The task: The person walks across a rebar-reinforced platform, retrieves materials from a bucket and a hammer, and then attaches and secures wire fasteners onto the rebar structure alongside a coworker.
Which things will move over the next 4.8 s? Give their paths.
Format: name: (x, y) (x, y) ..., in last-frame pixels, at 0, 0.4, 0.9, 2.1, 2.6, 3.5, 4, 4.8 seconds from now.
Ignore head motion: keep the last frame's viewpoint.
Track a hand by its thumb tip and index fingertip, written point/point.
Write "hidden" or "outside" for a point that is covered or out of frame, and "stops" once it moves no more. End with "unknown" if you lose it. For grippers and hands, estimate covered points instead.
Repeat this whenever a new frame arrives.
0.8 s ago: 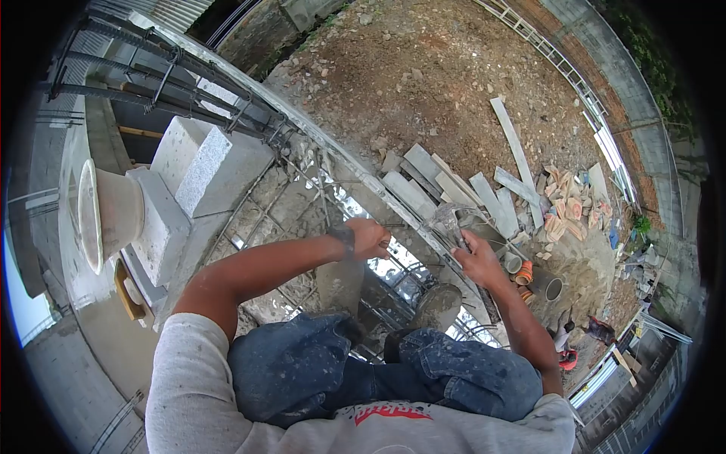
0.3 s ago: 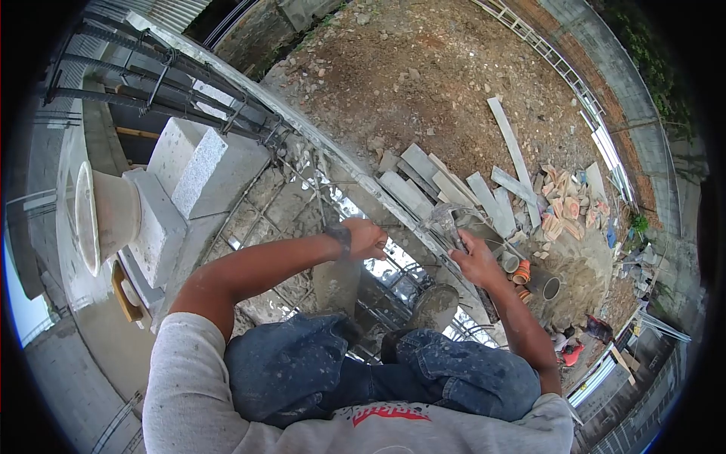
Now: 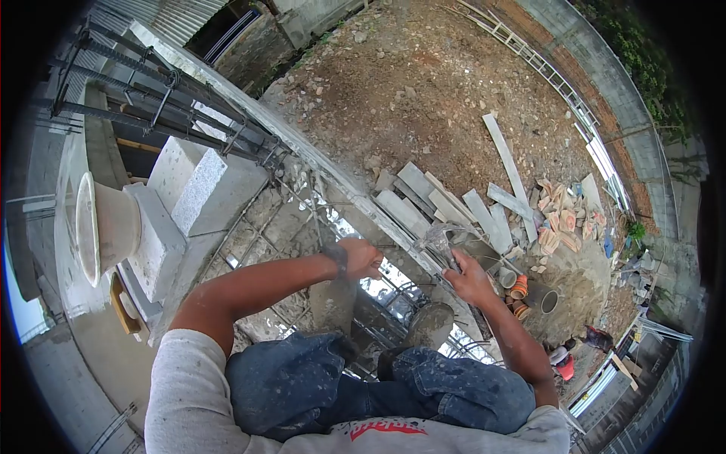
left hand: (378, 276)/(371, 266) (377, 276)/(371, 267) (377, 276)/(371, 266) (376, 278)/(369, 267) (398, 226)/(396, 221) (380, 196)/(377, 193) (377, 190)/(373, 190) (353, 181)/(352, 177)

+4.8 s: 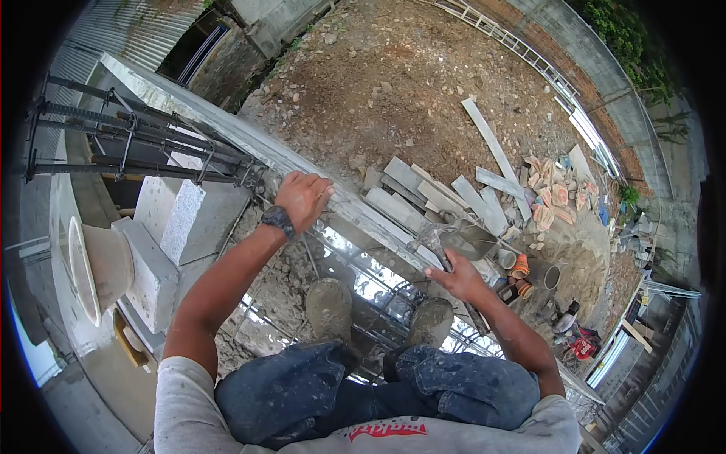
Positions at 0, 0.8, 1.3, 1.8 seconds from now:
claw hammer: (441, 254) (447, 248) (442, 254) (452, 243)
left hand: (330, 190)/(329, 185) (370, 234)/(367, 225) (371, 233)/(361, 230) (373, 229)/(363, 228)
right hand: (427, 272)/(440, 257) (439, 256)/(443, 248) (434, 266)/(437, 258) (445, 257)/(448, 244)

